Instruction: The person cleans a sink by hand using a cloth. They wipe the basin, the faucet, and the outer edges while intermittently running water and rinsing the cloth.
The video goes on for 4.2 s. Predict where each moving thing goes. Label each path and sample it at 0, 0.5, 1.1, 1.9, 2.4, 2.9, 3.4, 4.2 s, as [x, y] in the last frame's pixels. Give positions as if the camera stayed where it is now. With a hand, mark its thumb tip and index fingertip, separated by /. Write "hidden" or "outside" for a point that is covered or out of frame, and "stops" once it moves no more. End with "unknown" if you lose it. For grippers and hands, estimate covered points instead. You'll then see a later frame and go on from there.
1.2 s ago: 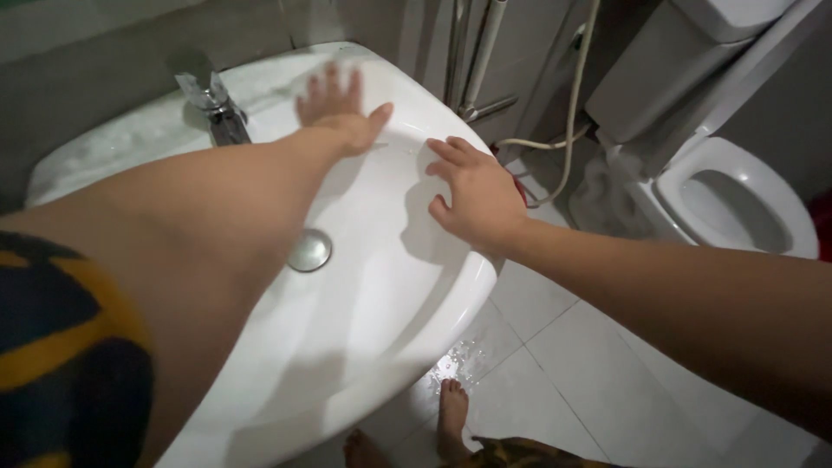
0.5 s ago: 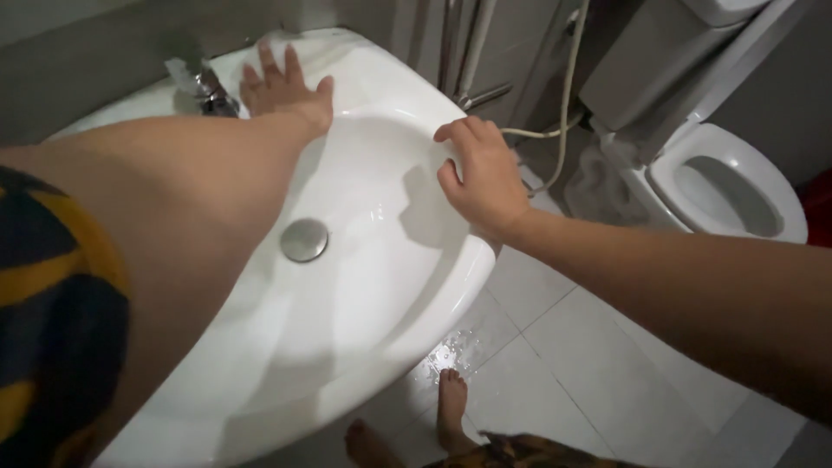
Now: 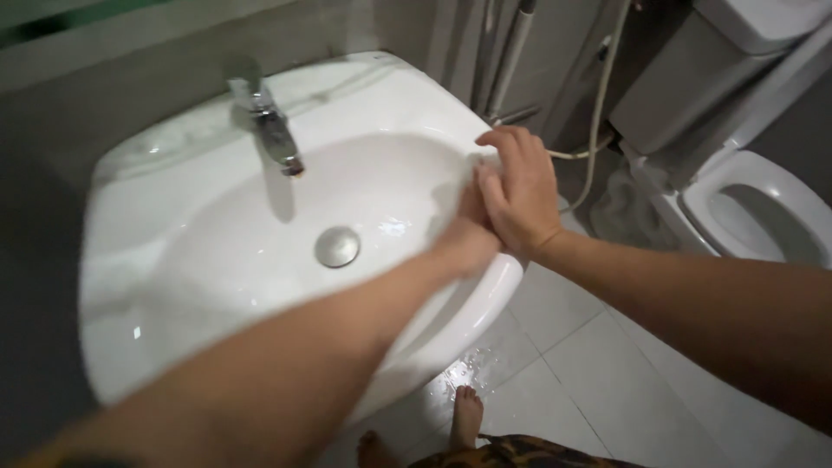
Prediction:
small white cloth: hidden [356, 359] [272, 126] [304, 130] [298, 171] [275, 174] [276, 199] [279, 256]
left hand: [515, 219]/[493, 166] [356, 357]/[342, 359] [265, 121]/[282, 117] [312, 135]/[309, 120] [289, 147]/[298, 158] [235, 165]/[275, 172] [266, 179]/[274, 181] [313, 298]/[302, 262]
right hand: [489, 173]/[485, 145] [474, 191]/[473, 177] [452, 242]/[457, 235] [454, 244]/[461, 241] [456, 241]/[463, 242] [453, 241]/[459, 241] [453, 243]/[459, 242] [452, 231]/[434, 176]

